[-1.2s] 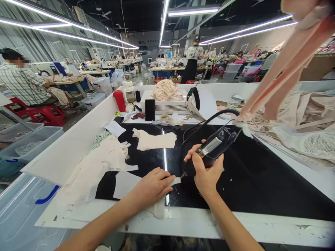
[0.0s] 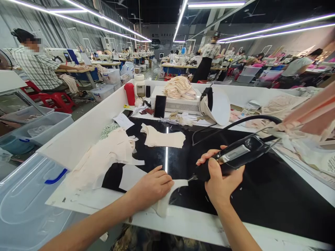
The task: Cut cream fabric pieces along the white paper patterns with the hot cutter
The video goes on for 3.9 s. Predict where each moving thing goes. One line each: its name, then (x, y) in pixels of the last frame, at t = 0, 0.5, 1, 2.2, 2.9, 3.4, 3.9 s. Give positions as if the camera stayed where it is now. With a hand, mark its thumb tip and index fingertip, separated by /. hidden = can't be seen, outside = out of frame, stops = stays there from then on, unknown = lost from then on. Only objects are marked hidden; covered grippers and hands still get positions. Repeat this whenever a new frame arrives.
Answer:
black electric hot cutter: (233, 155) (234, 155) (221, 153) (224, 159) (230, 159) (241, 171) (242, 177)
left hand: (170, 186)/(174, 185) (170, 186)/(176, 185) (170, 187)/(176, 185) (169, 188)/(175, 186) (168, 187)/(175, 185) (162, 187)/(169, 186) (167, 190)/(171, 188)
right hand: (207, 155)/(223, 150) (207, 154)/(222, 148) (197, 154)/(211, 147) (198, 159)/(210, 152) (205, 160)/(217, 153) (205, 169)/(224, 162) (204, 173)/(226, 167)

